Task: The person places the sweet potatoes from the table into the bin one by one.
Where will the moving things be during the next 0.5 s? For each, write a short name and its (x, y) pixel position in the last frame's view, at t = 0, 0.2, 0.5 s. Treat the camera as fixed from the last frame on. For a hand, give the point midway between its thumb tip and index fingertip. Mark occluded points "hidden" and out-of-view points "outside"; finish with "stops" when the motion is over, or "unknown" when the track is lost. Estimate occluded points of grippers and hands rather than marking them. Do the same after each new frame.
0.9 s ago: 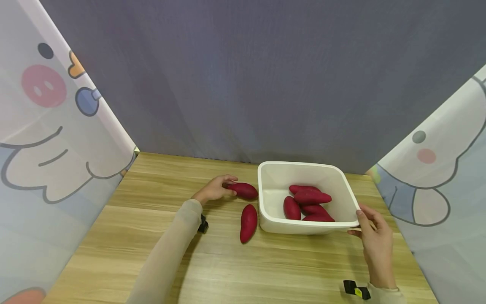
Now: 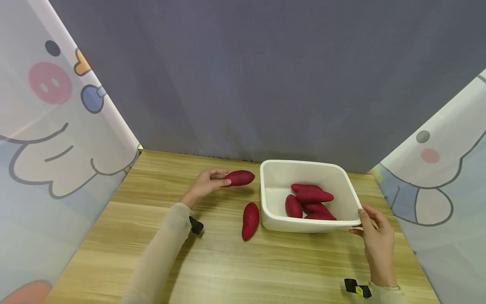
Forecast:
red sweet potato: (238, 178) (239, 174) (243, 167)
left hand: (228, 178) (227, 174) (231, 166)

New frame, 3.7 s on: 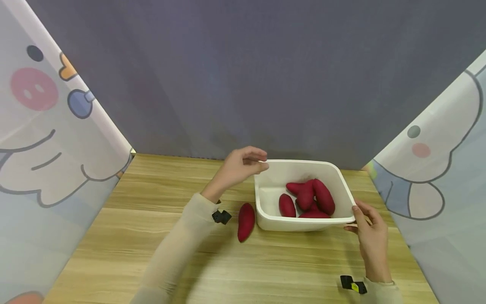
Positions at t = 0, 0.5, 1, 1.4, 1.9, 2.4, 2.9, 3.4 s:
red sweet potato: (246, 222) (246, 222) (246, 222) (246, 222) (241, 220) (234, 207) (240, 187) (270, 162)
left hand: (268, 162) (238, 199) (244, 215) (245, 218) (239, 215) (229, 202) (234, 181) (267, 154)

